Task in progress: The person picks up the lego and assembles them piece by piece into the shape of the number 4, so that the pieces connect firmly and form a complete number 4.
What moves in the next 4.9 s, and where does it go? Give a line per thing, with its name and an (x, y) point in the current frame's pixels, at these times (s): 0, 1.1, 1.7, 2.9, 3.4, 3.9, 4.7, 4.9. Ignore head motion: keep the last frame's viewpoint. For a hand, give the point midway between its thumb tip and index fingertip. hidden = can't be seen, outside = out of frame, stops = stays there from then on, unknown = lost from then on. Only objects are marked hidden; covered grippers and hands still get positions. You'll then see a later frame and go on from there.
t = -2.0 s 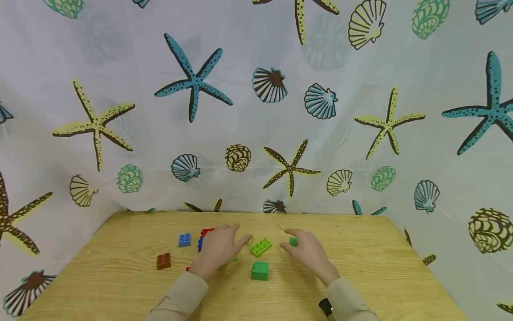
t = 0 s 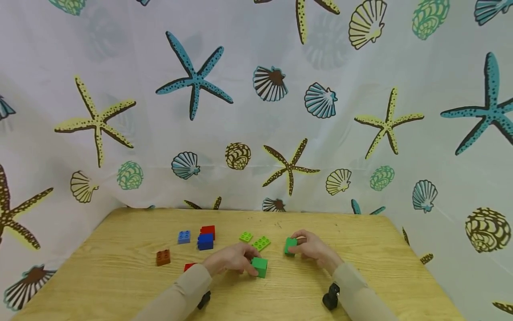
green square brick: (260, 267) (261, 262) (268, 262) (279, 261) stops
left hand: (247, 256) (247, 253) (256, 253) (264, 252) stops

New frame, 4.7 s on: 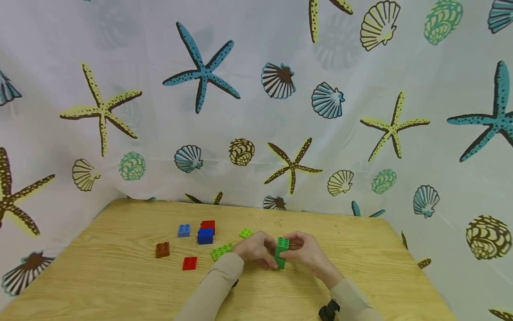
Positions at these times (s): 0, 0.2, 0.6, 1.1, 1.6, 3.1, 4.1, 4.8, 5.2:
left hand: (264, 249) (263, 249) (263, 249) (264, 249) (262, 249) (248, 233) (248, 234) (248, 230) (248, 223)

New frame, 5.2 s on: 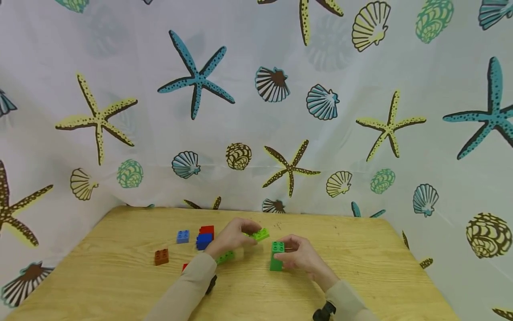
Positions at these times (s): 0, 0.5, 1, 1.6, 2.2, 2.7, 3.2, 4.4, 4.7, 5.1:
long lime green plate: (259, 235) (261, 238) (269, 242) stops
left hand: (247, 227) (251, 229) (260, 233) (264, 236) (264, 236) (265, 235) (253, 235) (222, 245) stops

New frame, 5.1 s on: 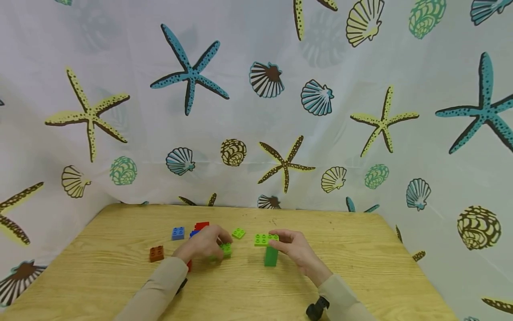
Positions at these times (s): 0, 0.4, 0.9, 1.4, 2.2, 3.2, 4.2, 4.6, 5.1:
long lime green plate: (224, 251) (231, 236) (232, 229) (240, 233) (253, 236) stops
left hand: (219, 240) (224, 228) (228, 222) (239, 225) (251, 227) (252, 226) (250, 226) (251, 226) (241, 223)

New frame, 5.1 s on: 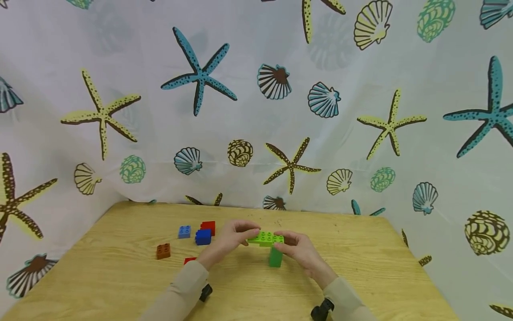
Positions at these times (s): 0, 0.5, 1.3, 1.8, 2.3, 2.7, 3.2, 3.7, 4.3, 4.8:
flat red square plate: (190, 260) (190, 260) (190, 260) (190, 260) (192, 263) (196, 261) (208, 257) (223, 249) (233, 238) (242, 237)
left hand: (247, 223) (235, 225) (203, 237) (191, 252) (191, 255) (194, 253) (206, 249) (220, 240) (228, 230) (236, 229)

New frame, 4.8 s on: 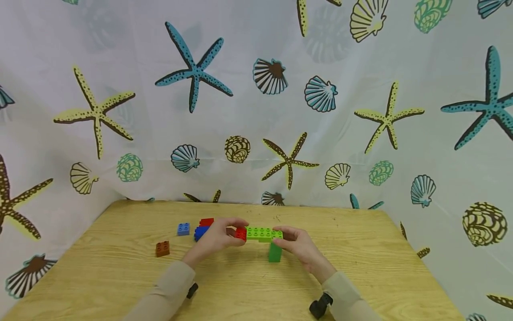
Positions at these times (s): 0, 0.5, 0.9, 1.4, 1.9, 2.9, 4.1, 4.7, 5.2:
flat red square plate: (240, 234) (247, 240) (251, 239) stops
small lime green square plate: (241, 230) (241, 230) (241, 230) (241, 230) (241, 230) (241, 230) (242, 231) (241, 232) (236, 220)
left hand: (235, 226) (243, 229) (245, 227) (245, 225) (245, 221) (234, 212) (232, 226) (231, 228) (229, 214)

